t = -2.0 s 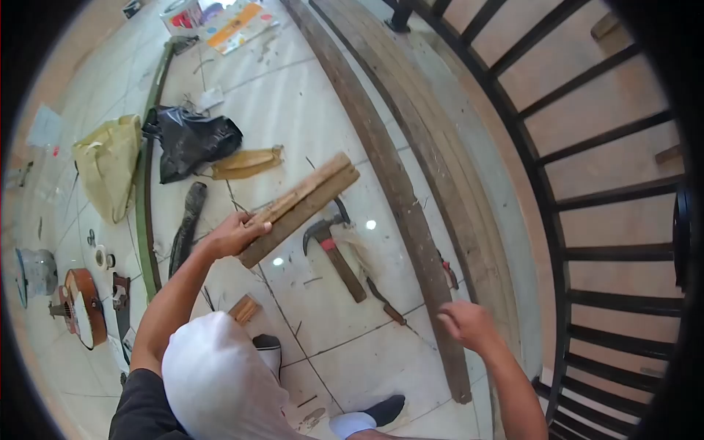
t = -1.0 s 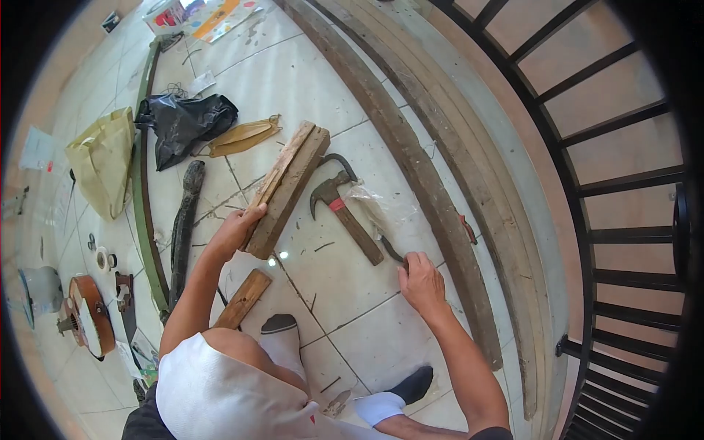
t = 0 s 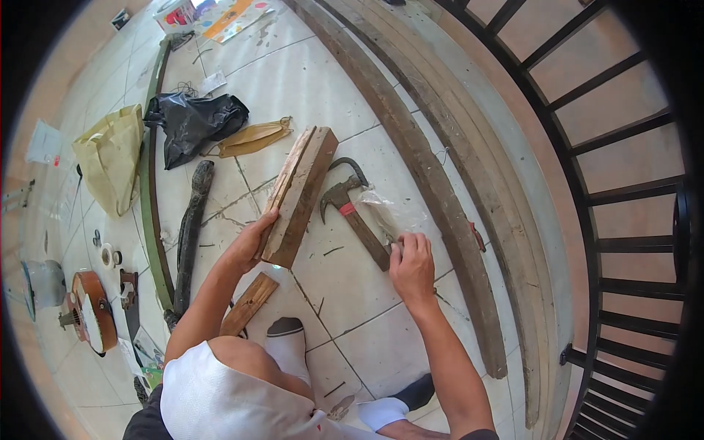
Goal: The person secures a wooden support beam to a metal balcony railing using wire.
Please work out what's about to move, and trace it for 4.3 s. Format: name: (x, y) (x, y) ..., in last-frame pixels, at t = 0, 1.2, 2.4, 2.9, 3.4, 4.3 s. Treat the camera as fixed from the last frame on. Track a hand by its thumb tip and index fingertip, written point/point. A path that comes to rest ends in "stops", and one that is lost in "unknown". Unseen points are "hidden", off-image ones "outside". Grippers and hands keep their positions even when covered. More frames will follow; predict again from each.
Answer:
light brown wooden plank with protruding nails: (286, 185) (302, 178) (330, 196) (284, 181) (281, 184) (279, 177)
weathered short wooden plank: (303, 198) (317, 193) (348, 211) (303, 196) (295, 198) (294, 193)
left hand: (274, 209)/(289, 225) (276, 210)/(279, 227) (308, 248)/(308, 243) (273, 226)/(274, 231) (269, 223)/(266, 232) (266, 219)/(267, 224)
right hand: (393, 248)/(400, 241) (375, 256)/(382, 259) (322, 268)/(325, 256) (421, 251)/(426, 252) (401, 267)/(412, 261) (400, 251)/(406, 252)

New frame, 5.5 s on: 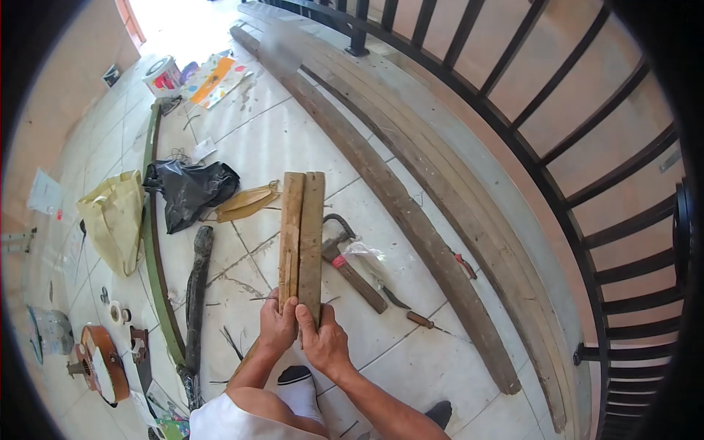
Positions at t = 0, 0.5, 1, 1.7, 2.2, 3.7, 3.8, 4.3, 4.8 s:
light brown wooden plank with protruding nails: (290, 240) (280, 222) (293, 238) (282, 241) (292, 250) (274, 237) (269, 238) (268, 239) (264, 235)
weathered short wooden plank: (311, 247) (313, 255) (328, 263) (326, 264) (337, 273) (343, 232) (336, 227) (329, 220) (319, 216)
claw hammer with red band: (351, 276) (351, 276) (351, 276) (351, 276) (351, 276) (351, 276) (351, 276) (343, 269) (310, 266)
left hand: (295, 298)/(295, 292) (289, 297)/(271, 269) (300, 323)/(292, 281) (303, 318)/(283, 287) (291, 322)/(272, 289) (266, 306)/(250, 273) (263, 303)/(246, 271) (269, 299)/(252, 272) (263, 295)/(242, 267)
right hand: (300, 308)/(315, 313) (304, 320)/(292, 318) (333, 312)/(303, 304) (337, 292)/(319, 296) (336, 312)/(349, 290) (419, 296)/(420, 300) (395, 303)/(400, 299) (357, 285)/(366, 278) (350, 282)/(361, 276)

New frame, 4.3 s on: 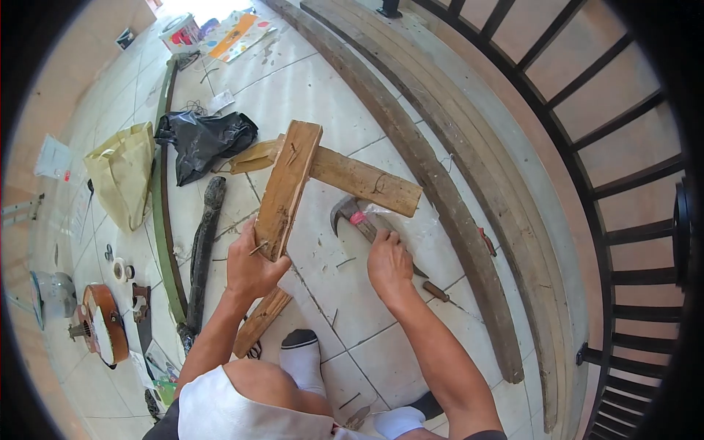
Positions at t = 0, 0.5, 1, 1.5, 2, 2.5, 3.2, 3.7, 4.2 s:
light brown wooden plank with protruding nails: (286, 189) (282, 185) (256, 123) (284, 189) (306, 190) (327, 202) (367, 164) stops
weathered short wooden plank: (352, 176) (341, 171) (385, 255) stops
claw hammer with red band: (365, 227) (342, 205) (354, 179) (470, 201) (444, 301) (425, 222) (489, 191) (440, 143) (441, 124)
left hand: (281, 254)/(265, 224) (275, 250)/(255, 219) (266, 220)/(238, 182) (278, 244)/(277, 219) (292, 250)/(276, 224) (302, 264)/(289, 222) (328, 207)/(326, 177) (328, 202)/(322, 174) (328, 202)/(321, 175)
right hand: (375, 248)/(385, 241) (376, 238)/(388, 234) (368, 210)/(384, 205) (464, 225)/(470, 226) (457, 317)/(463, 304) (433, 246)/(444, 227) (484, 212)/(489, 205) (444, 166)/(451, 160) (438, 154)/(451, 153)

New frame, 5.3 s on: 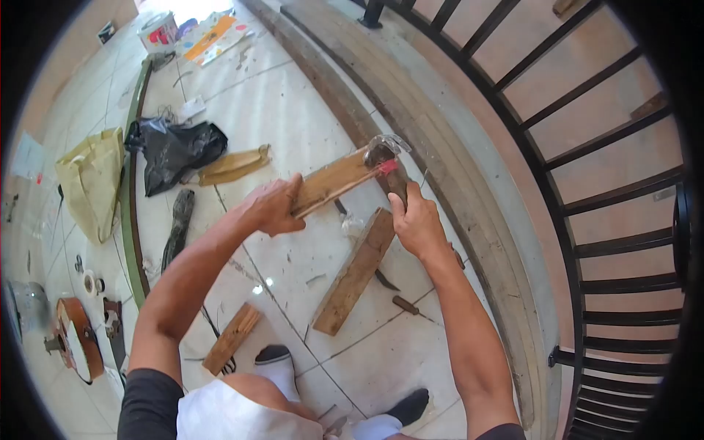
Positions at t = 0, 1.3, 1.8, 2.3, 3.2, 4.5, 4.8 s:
light brown wooden plank with protruding nails: (333, 180) (319, 206) (329, 280) (372, 206) (357, 185) stops
claw hammer with red band: (393, 180) (402, 323) (423, 333) (423, 333) (405, 321) (440, 176) (443, 176)
left hand: (300, 221)/(292, 193) (279, 259)/(279, 225) (274, 279)/(306, 242) (339, 234)/(333, 225) (323, 224)/(307, 193) stops
right hand: (396, 195)/(409, 194) (404, 338)/(417, 320) (364, 316)/(373, 272) (347, 215)/(345, 241) (403, 335)/(414, 322) (435, 176)/(446, 185) (444, 173)/(450, 179)

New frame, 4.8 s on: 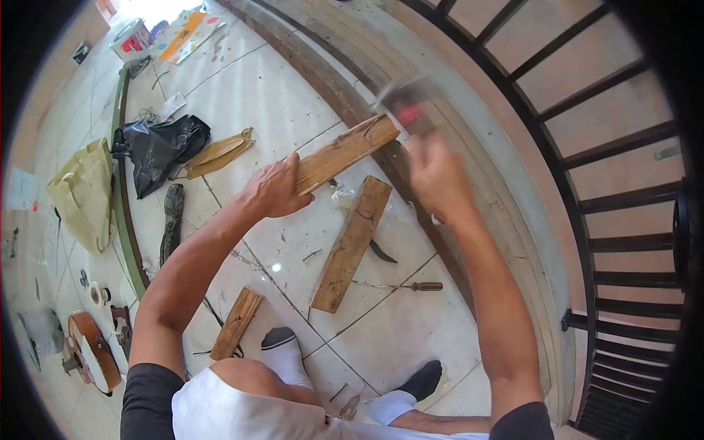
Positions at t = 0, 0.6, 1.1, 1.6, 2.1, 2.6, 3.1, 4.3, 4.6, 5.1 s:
light brown wooden plank with protruding nails: (341, 154) (339, 156) (339, 154) (336, 159) (339, 153) (334, 156) (336, 147) (309, 115) (306, 114) (286, 125)
claw hammer with red band: (417, 124) (439, 100) (466, 97) (404, 145) (421, 121) (397, 145) (398, 125) (411, 265) stops
left hand: (308, 201)/(290, 171) (308, 203)/(289, 172) (308, 200)/(289, 170) (310, 197)/(291, 170) (309, 195)/(289, 168) (307, 194)/(289, 166) (305, 190)/(287, 160) (287, 140)/(307, 145) (284, 129)/(312, 143) (284, 153)/(286, 157)
right hand: (426, 128)/(436, 135) (422, 126)/(435, 133) (431, 122)/(440, 132) (399, 150)/(413, 158) (408, 139)/(422, 140) (392, 149)/(406, 153) (386, 150)/(403, 152) (411, 289)/(420, 273) stops

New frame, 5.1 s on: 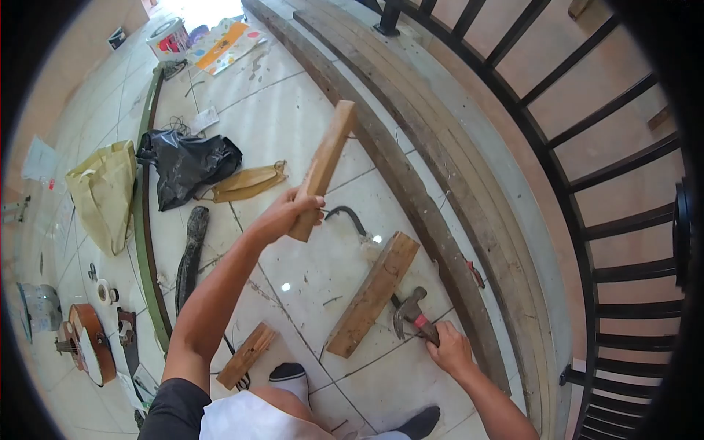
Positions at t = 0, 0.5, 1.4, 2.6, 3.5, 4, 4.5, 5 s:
light brown wooden plank with protruding nails: (323, 168) (286, 185) stops
weathered short wooden plank: (373, 294) (373, 294) (373, 294) (356, 248) (362, 212) (371, 209) stops
claw hammer with red band: (426, 327) (427, 329) (445, 332) (439, 324) (444, 326) (456, 306) (482, 212) (455, 200)
left hand: (319, 199)/(320, 201) (283, 200)/(292, 203) (290, 228)/(277, 207) (350, 233)/(344, 241) (366, 211)/(366, 214) (354, 232)/(363, 188) (371, 236)/(357, 206) (371, 238)/(359, 206)
right hand: (428, 342)/(437, 330) (427, 341)/(438, 333) (441, 344)/(454, 337) (433, 336)/(446, 335) (435, 335)/(445, 340) (447, 320)/(459, 309) (469, 231)/(475, 228) (446, 221)/(459, 219)

